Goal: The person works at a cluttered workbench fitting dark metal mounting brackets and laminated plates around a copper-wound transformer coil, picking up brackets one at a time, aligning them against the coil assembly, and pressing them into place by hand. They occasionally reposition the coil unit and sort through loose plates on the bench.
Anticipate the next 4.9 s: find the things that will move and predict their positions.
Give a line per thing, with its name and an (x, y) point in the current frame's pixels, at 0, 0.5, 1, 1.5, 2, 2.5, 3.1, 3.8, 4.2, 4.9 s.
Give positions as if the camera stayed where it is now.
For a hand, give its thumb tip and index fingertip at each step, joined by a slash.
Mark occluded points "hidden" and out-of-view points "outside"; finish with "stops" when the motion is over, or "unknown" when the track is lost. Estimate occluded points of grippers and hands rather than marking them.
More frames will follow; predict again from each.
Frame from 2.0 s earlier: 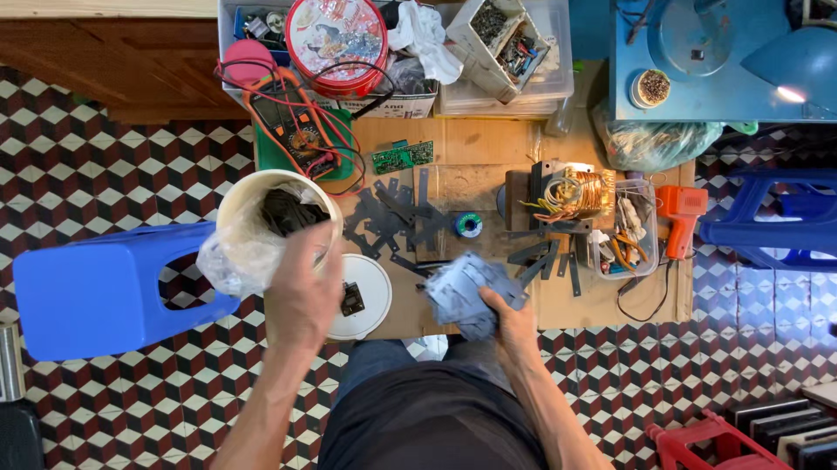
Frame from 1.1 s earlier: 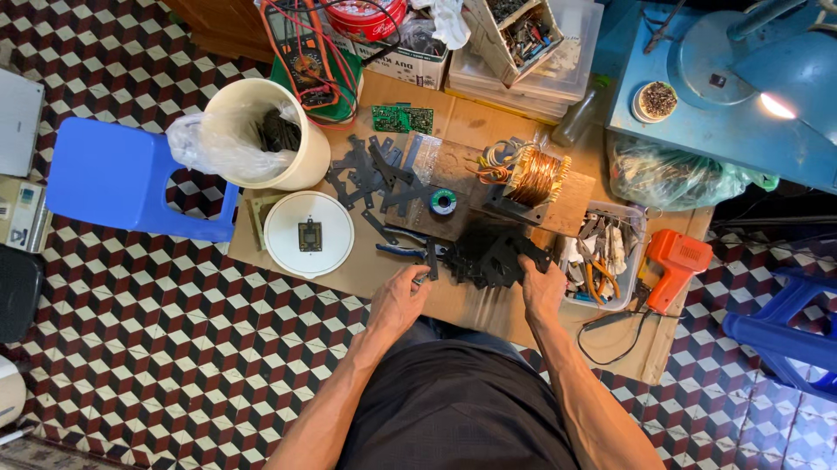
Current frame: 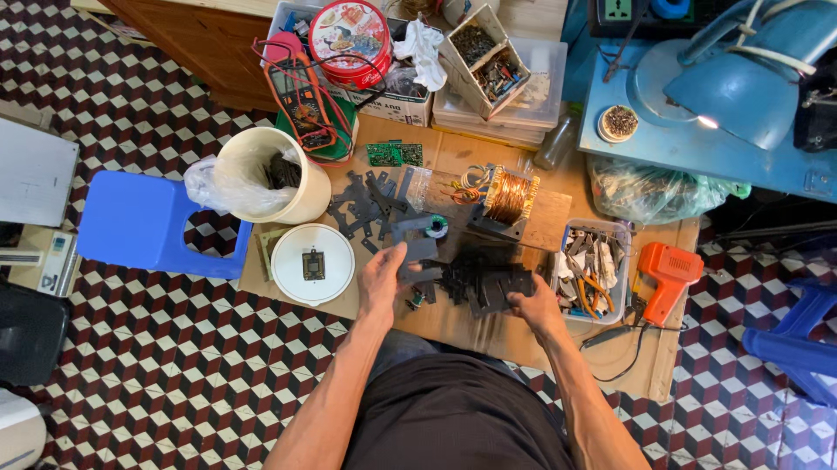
dark E-shaped metal plate: (416, 251) (435, 191) (442, 209) (459, 195) (467, 198) (465, 195) (470, 187) (471, 183) (474, 178) (481, 182)
dark E-shaped metal plate: (506, 290) (522, 278) (551, 220) (548, 213) (547, 214) (542, 212) (539, 209) hidden hidden hidden
left hand: (403, 248)/(408, 249) (418, 196)/(421, 192) (422, 201)/(427, 205) (440, 189)/(443, 189) (450, 195)/(456, 199) (448, 196)/(455, 197) (458, 187)/(457, 185) (459, 181)/(458, 183) (461, 175)/(459, 176) (463, 200)/(460, 177)
right hand: (508, 293)/(514, 278) (557, 289)/(557, 285) (574, 194)/(568, 187) (565, 183)/(560, 181) (562, 186)/(559, 183) (550, 187)/(549, 179) (538, 201)/(550, 178) (533, 199)/(539, 181) stops

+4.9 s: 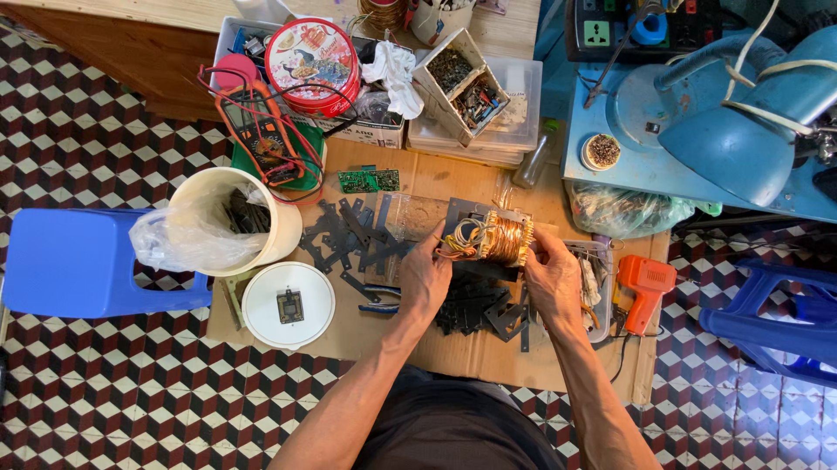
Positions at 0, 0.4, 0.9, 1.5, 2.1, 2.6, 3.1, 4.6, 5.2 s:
copper-wound transformer coil: (504, 239) (503, 240) (503, 243) (506, 249) (501, 270) (490, 275) (490, 283) (514, 270) (514, 270)
left hand: (447, 246)/(442, 220) (453, 236)/(448, 220) (463, 239)/(468, 238) (466, 270)/(461, 267) (458, 269)/(456, 247) (460, 258)/(455, 239) (462, 253)/(455, 234) (410, 310)/(398, 290) (437, 357)/(442, 337)
right hand: (519, 243)/(524, 222) (524, 248)/(525, 225) (527, 254)/(526, 230) (524, 274)/(528, 247) (527, 294)/(524, 278) (513, 291)/(517, 283) (508, 292)/(514, 286) (485, 358)/(500, 359) (498, 358)/(514, 367)

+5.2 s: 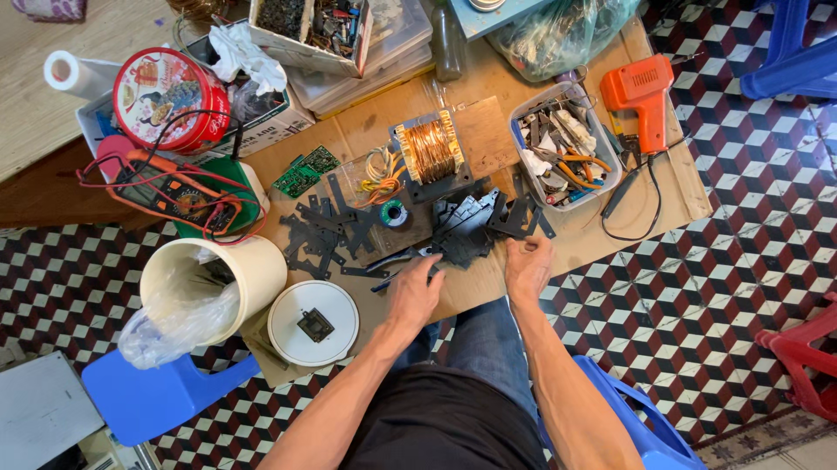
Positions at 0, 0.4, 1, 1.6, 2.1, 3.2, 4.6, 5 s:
dark E-shaped metal plate: hidden (475, 235) (457, 246) (372, 157) (337, 196) (350, 181) hidden (365, 205)
dark E-shaped metal plate: (515, 217) (519, 214) (545, 208) (532, 125) (520, 151) (470, 108) (477, 118) (469, 112)
left hand: (444, 273)/(439, 253) (469, 252)/(458, 223) (436, 244)/(444, 240) (355, 187)/(359, 184) (321, 218)/(326, 215) (326, 204)/(341, 198) (461, 217)/(448, 170) (345, 223)/(341, 205)
right hand: (507, 240)/(528, 238) (509, 234)/(520, 212) (569, 211)/(561, 212) (560, 109)/(547, 122) (546, 141)/(538, 143) (471, 110)/(472, 108) (497, 110)/(497, 79) (483, 110)/(482, 79)

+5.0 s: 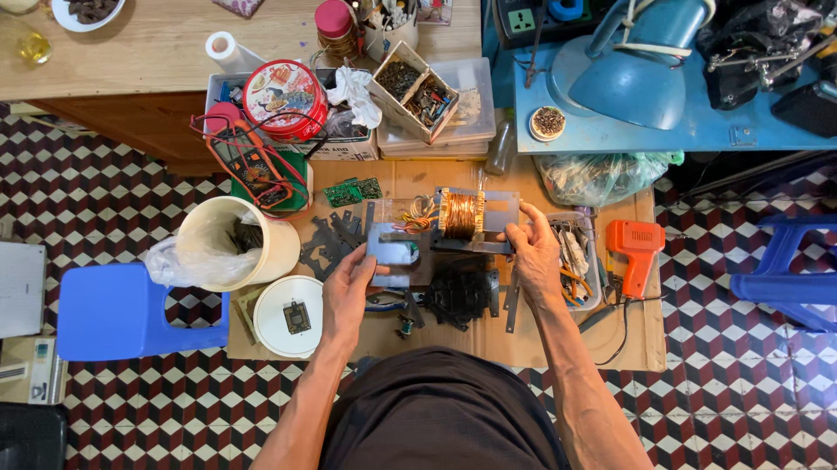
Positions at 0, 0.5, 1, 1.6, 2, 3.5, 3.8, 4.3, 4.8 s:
copper-wound transformer coil: (460, 214) (460, 214) (465, 214) (463, 218) (461, 221) (452, 234) stops
dark E-shaped metal plate: (392, 253) (414, 212) (430, 211) hidden hidden hidden hidden hidden hidden
dark E-shaped metal plate: hidden hidden hidden hidden hidden (478, 311) (459, 304) (431, 320) (431, 326)
left hand: (372, 260)/(373, 245) (396, 221)/(403, 219) (415, 223)/(419, 217) (434, 241)/(432, 244) (434, 251)/(435, 244) (470, 297)/(475, 298) (455, 310)/(458, 310) (426, 309)/(424, 307) (424, 331)/(418, 322)
right hand: (509, 225)/(517, 203) (490, 223)/(493, 205) (487, 237)/(495, 211) (484, 239)/(488, 213) (479, 251)/(486, 227) (526, 332)/(526, 333) (526, 328)/(527, 328) (516, 336)/(516, 327) (507, 341)/(520, 325)

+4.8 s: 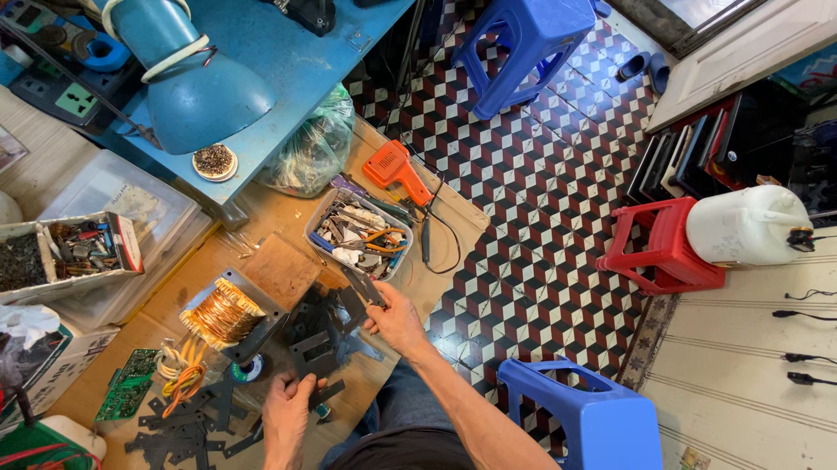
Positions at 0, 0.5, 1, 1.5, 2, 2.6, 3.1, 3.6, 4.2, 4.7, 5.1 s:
copper-wound transformer coil: (225, 313) (225, 313) (225, 313) (225, 313) (225, 313) (225, 313) (225, 313) (225, 313) (211, 276) (219, 278) (219, 280)
dark E-shaped metal plate: (314, 364) (316, 371) (215, 393) (166, 371) (203, 380) (288, 331) (284, 335) (164, 375) (189, 303) hidden hidden
dark E-shaped metal plate: (358, 295) (360, 312) (360, 304) (301, 247) (307, 262) (311, 265) (262, 259) (248, 257) hidden hidden hidden
left hand: (311, 374)/(304, 373) (310, 383)/(310, 375) (200, 406)/(210, 405) (155, 382)/(160, 371) (173, 391)/(192, 381) (296, 327)/(258, 293) (287, 334)/(245, 311) (155, 384)/(128, 378) (187, 316)/(162, 303) (222, 310)/(221, 305) (222, 323)/(226, 322)
right hand: (368, 307)/(365, 287) (373, 306)/(371, 302) (358, 280)/(352, 282) (299, 239)/(298, 210) (300, 241)/(294, 235) (303, 243)/(298, 240) (267, 241)/(256, 231) (246, 246)/(238, 240) (242, 257)/(228, 244) (249, 258)/(238, 249) (273, 260)/(265, 254)

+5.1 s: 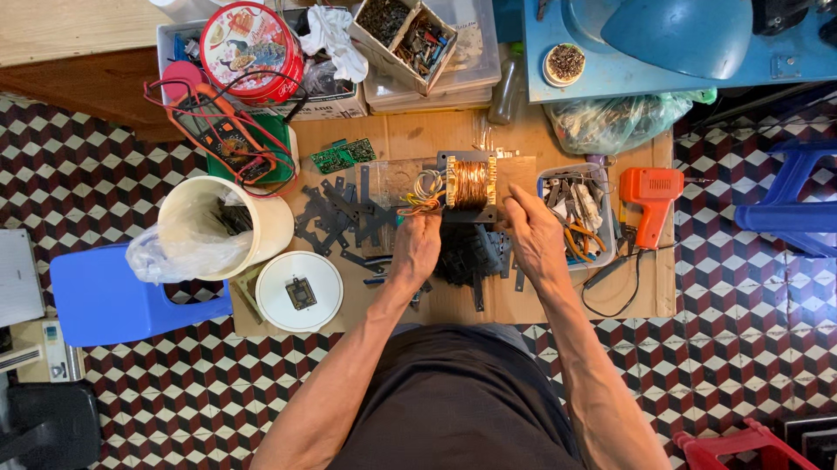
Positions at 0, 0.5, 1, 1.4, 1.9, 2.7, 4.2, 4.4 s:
dark E-shaped metal plate: hidden hidden hidden (462, 272) (464, 270) (471, 274) (425, 281) (415, 279)
dark E-shaped metal plate: hidden hidden hidden (487, 272) (499, 272) (487, 275) (549, 213) (527, 203)
left hand: (434, 208)/(433, 208) (453, 277)/(439, 272) (460, 263)/(443, 262) (462, 285)/(445, 281) (456, 271)/(456, 280) (452, 265)/(462, 275) (396, 254)/(405, 260) (387, 255)/(395, 259)
right hand: (516, 207)/(511, 194) (469, 280)/(488, 278) (504, 280)/(523, 273) (490, 282)/(507, 283) (501, 268)/(499, 270) (486, 309)/(489, 275) (569, 222)/(565, 218) (558, 209)/(551, 210)

